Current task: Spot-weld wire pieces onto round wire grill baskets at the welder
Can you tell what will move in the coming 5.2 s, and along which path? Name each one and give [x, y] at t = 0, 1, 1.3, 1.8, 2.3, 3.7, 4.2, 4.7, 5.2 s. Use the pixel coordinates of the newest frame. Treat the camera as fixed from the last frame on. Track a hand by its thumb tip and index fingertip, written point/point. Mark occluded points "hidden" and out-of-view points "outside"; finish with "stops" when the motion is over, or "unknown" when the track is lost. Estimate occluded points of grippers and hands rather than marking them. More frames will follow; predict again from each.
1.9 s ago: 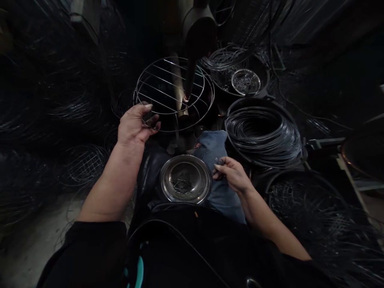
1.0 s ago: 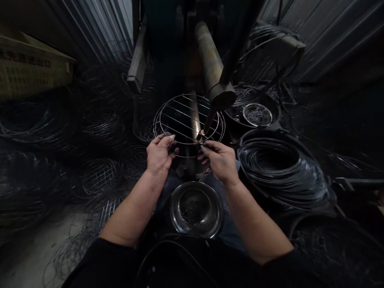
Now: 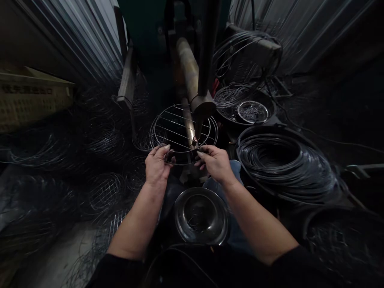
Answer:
round wire grill basket: [184, 134] [183, 127] [184, 129] [183, 128] [184, 130] [173, 138] [177, 133] [181, 132] [181, 129]
short wire piece: hidden hidden hidden hidden hidden [189, 157] [195, 148] [198, 145] [197, 144]
left hand: [172, 145]/[164, 145] [170, 139]/[164, 138] [171, 140]/[164, 140] [171, 140]/[164, 138] [171, 140]/[165, 140] [167, 157]/[167, 148] [172, 149]/[173, 145] [174, 144]/[174, 141] [175, 142]/[174, 139]
right hand: [196, 152]/[197, 152] [197, 144]/[198, 144] [198, 149]/[200, 148] [198, 147]/[200, 147] [198, 146]/[200, 146] [188, 157]/[188, 155] [195, 150]/[194, 151] [198, 147]/[197, 147] [197, 147]/[197, 146]

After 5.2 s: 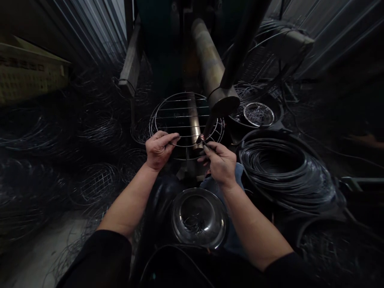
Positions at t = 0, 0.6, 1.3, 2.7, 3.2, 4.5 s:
short wire piece: hidden hidden hidden [206, 152] [203, 149] [203, 143]
left hand: [179, 139]/[178, 135] [178, 136]/[179, 134] [173, 139]/[171, 134] [180, 146]/[174, 146] [181, 144]/[175, 145] [180, 137]/[175, 138]
right hand: [204, 146]/[203, 146] [203, 145]/[202, 144] [232, 187]/[229, 184] [211, 156]/[206, 157] [205, 152]/[203, 150] [205, 146]/[204, 147]

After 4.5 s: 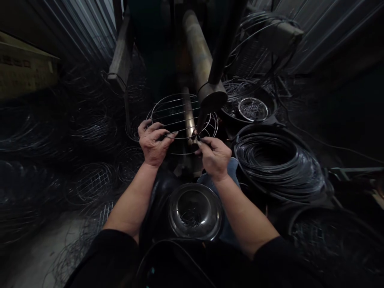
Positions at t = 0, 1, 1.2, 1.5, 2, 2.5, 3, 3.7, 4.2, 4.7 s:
round wire grill basket: [182, 122] [175, 132] [173, 134] [180, 137] [184, 136] [187, 135] [179, 128] [176, 127] [174, 125] [177, 124]
short wire piece: hidden hidden [200, 187] [210, 190] [234, 197] [232, 197] [201, 151] [192, 148] [193, 145] [195, 145]
left hand: [174, 132]/[169, 134] [171, 149]/[165, 138] [173, 151]/[164, 143] [177, 154]/[168, 147] [183, 154]/[172, 146] [184, 152]/[175, 144] [182, 152]/[172, 144] [181, 149]/[171, 142] stops
right hand: [199, 141]/[197, 142] [192, 215]/[187, 216] [199, 194]/[199, 193] [210, 193]/[210, 192] [233, 199]/[233, 197] [231, 200]/[230, 195] [206, 155]/[198, 154] [192, 155]/[187, 157] [193, 147]/[189, 146] [196, 146]/[195, 144]

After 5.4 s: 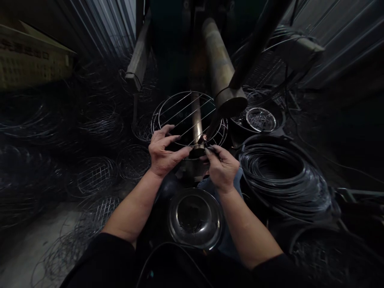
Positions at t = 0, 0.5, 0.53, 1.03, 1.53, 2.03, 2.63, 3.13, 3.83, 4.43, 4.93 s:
round wire grill basket: [190, 124] [190, 125] [190, 126] [189, 129] [190, 130] [187, 132] [185, 132] [185, 130] [186, 127] [187, 125] [188, 123]
short wire piece: hidden hidden hidden hidden hidden [204, 170] [207, 152] [204, 149] [205, 146] [204, 143] [205, 142]
left hand: [191, 148]/[181, 138] [191, 144]/[183, 137] [191, 144]/[183, 137] [192, 147]/[182, 138] [178, 144]/[172, 129] [183, 151]/[175, 149] [185, 154]/[178, 152] [184, 153]/[178, 151] [185, 149]/[178, 147] [185, 146]/[178, 145] [187, 144]/[180, 143]
right hand: [207, 149]/[206, 149] [207, 146]/[207, 145] [207, 146]/[207, 145] [216, 152]/[215, 150] [196, 217]/[191, 220] [206, 174]/[204, 171] [210, 155]/[202, 154] [206, 153]/[200, 149] [206, 148]/[206, 148] [205, 146]/[205, 145] [207, 143]/[205, 143]

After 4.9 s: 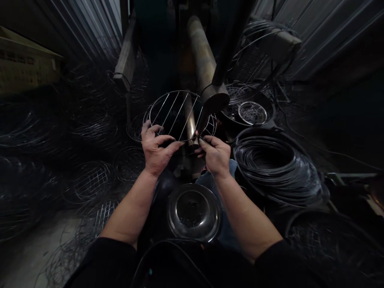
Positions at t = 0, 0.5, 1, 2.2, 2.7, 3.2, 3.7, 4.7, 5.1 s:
round wire grill basket: [180, 121] [184, 125] [186, 125] [179, 134] [179, 134] [177, 134] [181, 136] [184, 132] [183, 132]
short wire piece: hidden hidden hidden hidden [208, 209] [217, 200] [225, 192] [226, 192] [230, 192]
left hand: [181, 141]/[173, 140] [179, 140]/[172, 139] [181, 142]/[171, 135] [175, 150]/[168, 147] [175, 150]/[167, 147] [175, 149]/[167, 147] [176, 150]/[170, 148] [180, 147]/[173, 146] [180, 147]/[173, 146]
right hand: [199, 139]/[198, 139] [199, 146]/[197, 143] [205, 149]/[204, 144] [192, 218]/[188, 215] [215, 212]/[209, 209] [234, 200]/[232, 199] [225, 196]/[227, 188] [226, 193]/[226, 191] [229, 194]/[232, 193]

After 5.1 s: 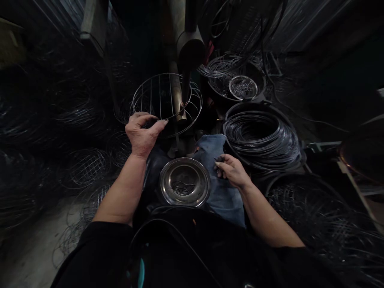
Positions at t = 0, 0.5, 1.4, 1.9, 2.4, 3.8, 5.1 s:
round wire grill basket: [166, 105] [168, 104] [160, 99] [164, 99] [166, 95] [169, 97] [168, 106]
short wire piece: [215, 161] [212, 156] [177, 123] [180, 120] [181, 114] hidden hidden
left hand: [165, 120]/[158, 120] [166, 121]/[159, 120] [168, 122]/[162, 123] [170, 119]/[164, 119] [170, 114]/[164, 114] [164, 115]/[154, 103] [170, 122]/[163, 121]
right hand: [214, 162]/[218, 162] [209, 157]/[210, 154] [177, 125]/[176, 123] [181, 120]/[182, 118] [183, 115]/[183, 114] [193, 121]/[195, 117] [186, 176]/[192, 175]

